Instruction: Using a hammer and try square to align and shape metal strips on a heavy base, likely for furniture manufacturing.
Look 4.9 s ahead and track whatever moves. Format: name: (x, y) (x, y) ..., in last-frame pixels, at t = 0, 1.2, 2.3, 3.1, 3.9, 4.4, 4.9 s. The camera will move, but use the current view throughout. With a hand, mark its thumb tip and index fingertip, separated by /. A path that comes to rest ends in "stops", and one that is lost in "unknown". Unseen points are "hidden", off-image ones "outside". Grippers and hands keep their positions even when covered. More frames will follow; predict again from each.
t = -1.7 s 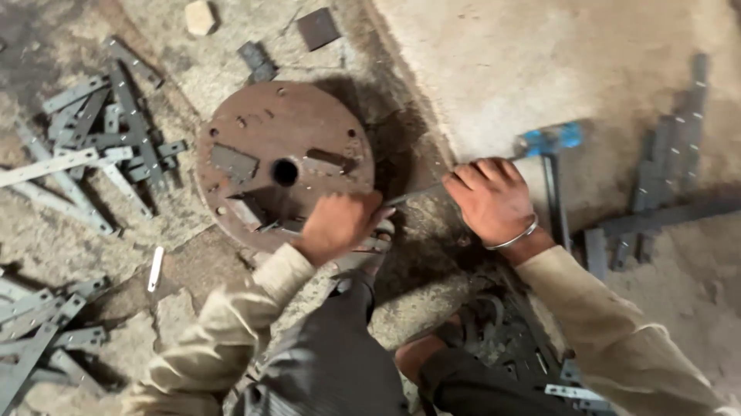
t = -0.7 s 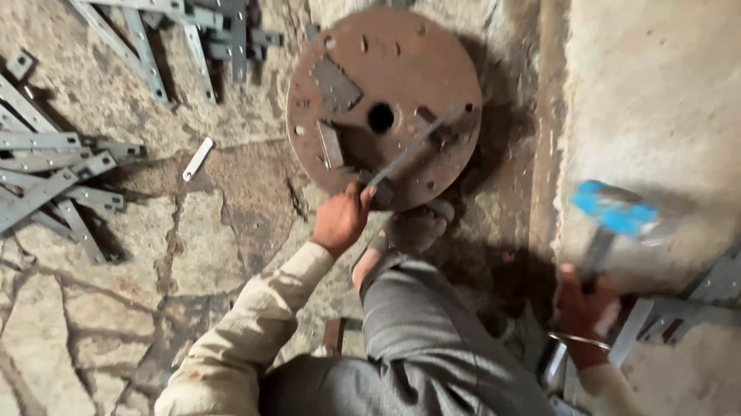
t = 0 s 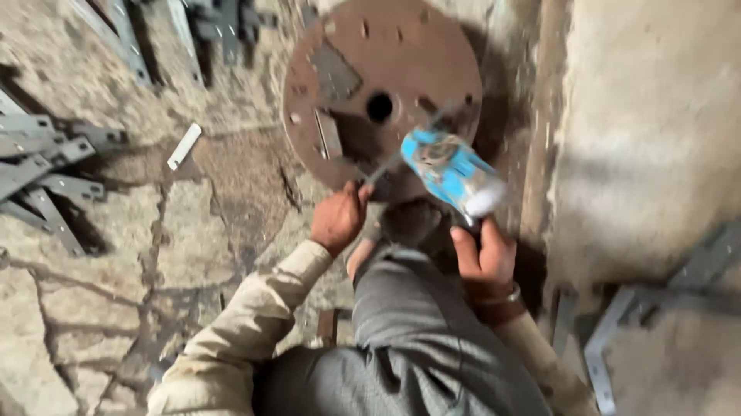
gray metal strip with holes: (396, 157) (386, 172) (549, 216) outside outside outside outside
blue-headed hammer: (469, 217) (496, 191) (663, 316) stops
steel try square: (671, 298) (671, 298) (671, 298) (671, 298) (662, 281) outside outside
left hand: (369, 193)/(353, 195) (353, 209)/(339, 211) (503, 198)/(492, 201) outside outside outside outside
right hand: (452, 229)/(463, 219) (483, 209)/(483, 220) (610, 257)/(689, 236) (725, 358)/(692, 331) (599, 284)/(618, 279) (635, 411)/(727, 411) outside

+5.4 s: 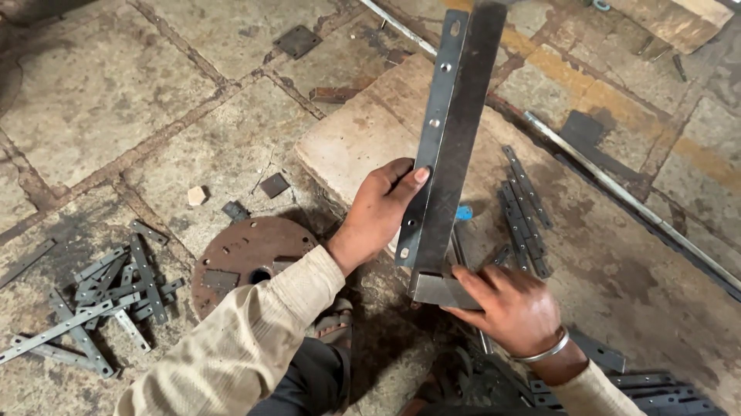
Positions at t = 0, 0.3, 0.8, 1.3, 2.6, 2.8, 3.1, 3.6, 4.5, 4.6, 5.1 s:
gray metal strip with holes: (432, 139) (428, 142) (426, 148) (424, 148) (423, 152) (422, 152) (421, 152) stops
steel try square: (449, 173) (446, 182) (443, 178) (441, 178) (439, 180) (439, 180) (438, 181) (438, 182) (442, 179) (442, 180) (517, 209)
left hand: (425, 170)/(433, 178) (424, 173)/(429, 183) (421, 173)/(423, 188) (416, 173)/(426, 183) (417, 175)/(420, 191) (417, 175)/(421, 190) (415, 175)/(421, 186) (416, 175)/(422, 186) (419, 174)/(424, 186) stops
right hand: (450, 310)/(459, 269) (448, 311)/(456, 269) (444, 309)/(452, 268) (441, 309)/(451, 267) (441, 311)/(450, 270) (441, 311)/(448, 269) (441, 312)/(450, 271) (440, 312)/(449, 271) (442, 309)/(452, 269) (442, 309)/(452, 269) (483, 259)/(503, 249)

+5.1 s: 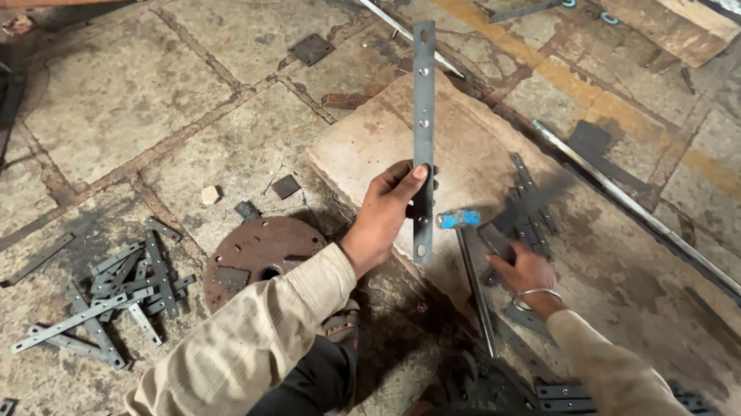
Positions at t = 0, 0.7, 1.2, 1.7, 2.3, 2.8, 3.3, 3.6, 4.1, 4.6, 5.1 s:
gray metal strip with holes: (424, 141) (404, 221) (412, 258) (419, 233) (410, 235) (412, 232) (409, 237) (409, 235) (402, 248) (394, 234) (424, 188)
blue-headed hammer: (470, 268) (470, 268) (470, 268) (490, 273) (440, 238) (434, 228) (449, 224) (462, 200) (485, 230) (459, 252) (459, 252)
steel try square: (521, 209) (555, 259) stops
left hand: (418, 168)/(430, 176) (420, 232)/(423, 234) (388, 274)/(378, 276) (400, 253)/(392, 278) (394, 250)/(391, 270) (392, 256)/(387, 278) (387, 262)/(381, 282) (388, 269)/(382, 287) (382, 272)/(379, 297) (362, 230)/(367, 238) (425, 204)/(426, 220)
right hand: (487, 258)/(507, 250) (452, 249)/(460, 222) (440, 243)/(443, 241) (489, 290)/(507, 291) (445, 256)/(453, 267) (436, 244)/(444, 254) (443, 233)/(451, 235) (453, 217)/(457, 231) (475, 237)/(487, 246) (431, 250)/(433, 214) (483, 267)/(488, 275)

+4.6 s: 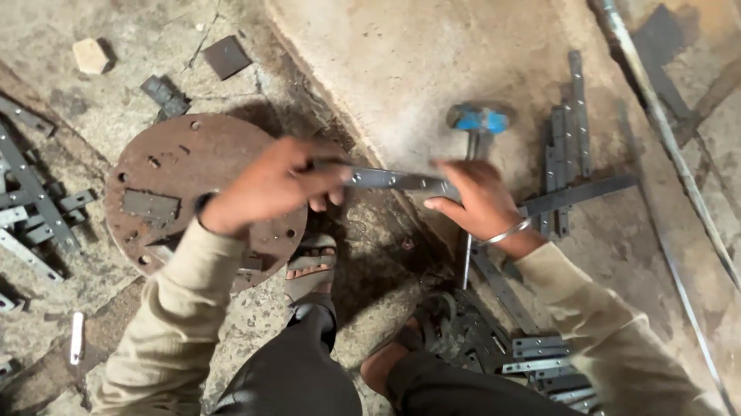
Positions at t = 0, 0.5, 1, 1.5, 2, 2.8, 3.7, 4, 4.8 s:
gray metal strip with holes: (384, 179) (462, 145) (526, 170) (567, 174) (602, 205) (604, 211) (611, 222) stops
steel try square: (565, 196) (565, 196) (528, 194) (601, 216) (592, 283) (567, 272) (562, 262) (566, 270) (567, 273)
left hand: (339, 179)/(344, 185) (460, 179)/(449, 194) (529, 202)/(503, 212) (572, 195)/(543, 212) (597, 246)/(560, 246) (603, 251)/(564, 242) (610, 266)/(549, 261) (611, 273)/(569, 263) (609, 268)/(564, 259)
right hand: (429, 198)/(443, 150) (482, 212)/(479, 212) (477, 228)/(496, 214) (497, 344)/(534, 297) (487, 396)/(515, 363) (475, 383)/(502, 338) (472, 378)/(498, 340) (474, 383)/(500, 347) (476, 384)/(500, 346)

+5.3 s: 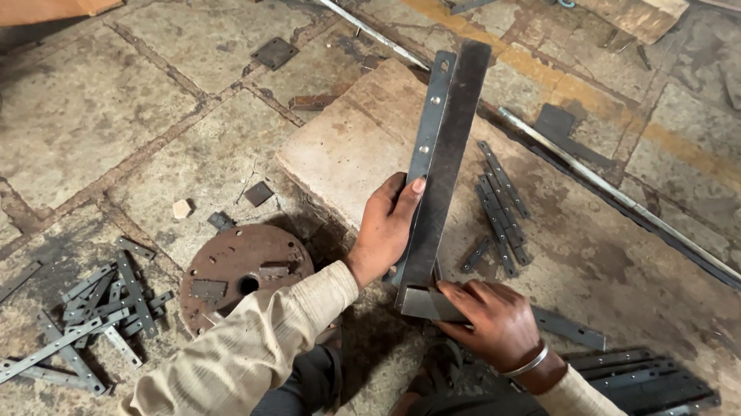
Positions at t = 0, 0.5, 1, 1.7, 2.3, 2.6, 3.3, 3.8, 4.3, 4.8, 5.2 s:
gray metal strip with holes: (420, 168) (418, 166) (421, 164) (422, 163) (426, 164) (426, 166) (414, 166) (383, 196) (393, 262) (342, 282) (302, 302)
blue-headed hammer: (438, 269) (438, 269) (438, 269) (438, 269) (438, 269) (438, 269) (438, 269) (438, 269) (438, 269) (438, 269) (444, 234)
steel try square: (435, 202) (435, 202) (437, 200) (439, 196) (444, 189) (444, 191) (509, 240) (531, 245) stops
left hand: (420, 180)/(418, 198) (414, 179)/(422, 198) (413, 176)/(421, 198) (414, 176)/(426, 193) (415, 177)/(431, 186) (416, 177)/(431, 190) (409, 173)/(421, 193) (398, 221)/(401, 218) (392, 259)/(379, 235) (323, 316)/(319, 322) (299, 343)/(291, 342)
right hand: (443, 323)/(442, 282) (443, 325)/(443, 281) (443, 327)/(444, 283) (445, 325)/(443, 282) (446, 320)/(446, 280) (449, 315)/(447, 279) (482, 276)/(499, 279) (466, 261)/(469, 253) (427, 272)/(429, 269) (437, 248)/(450, 220) (488, 258)/(497, 249)

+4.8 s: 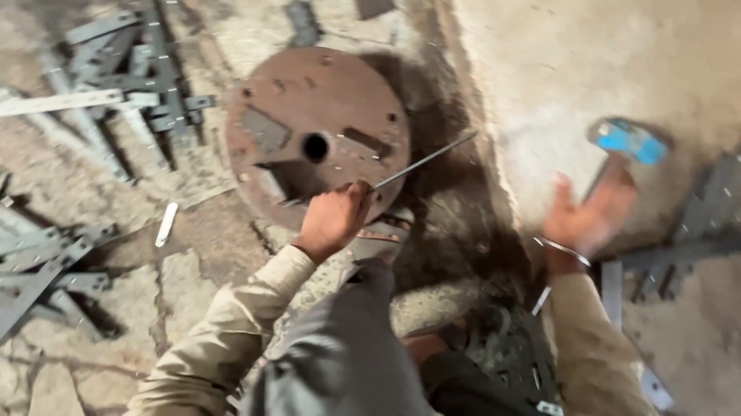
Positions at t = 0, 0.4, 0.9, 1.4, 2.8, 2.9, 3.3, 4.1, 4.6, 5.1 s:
gray metal strip with holes: (417, 164) (350, 150) (344, 164) (345, 172) (458, 199) (481, 199) (559, 132) outside outside outside
blue-headed hammer: (601, 183) (605, 185) (447, 230) (380, 210) (570, 192) stops
steel try square: (660, 254) (660, 254) (660, 254) (660, 254) (660, 254) (660, 254) (660, 254) (686, 218) outside outside
left hand: (372, 195)/(363, 194) (328, 198)/(319, 190) (315, 217)/(318, 186) (317, 223)/(321, 187) (409, 196)/(416, 184) (440, 187)/(442, 177) (551, 157)/(539, 165) outside/(730, 126) outside outside
right hand: (558, 185)/(617, 167) (585, 208)/(605, 204) (454, 257)/(463, 249) (401, 231)/(414, 214) (503, 210)/(555, 159) (510, 220)/(525, 190) (534, 186)/(527, 182) (602, 257)/(628, 244) (659, 397)/outside (590, 402)/(657, 387)

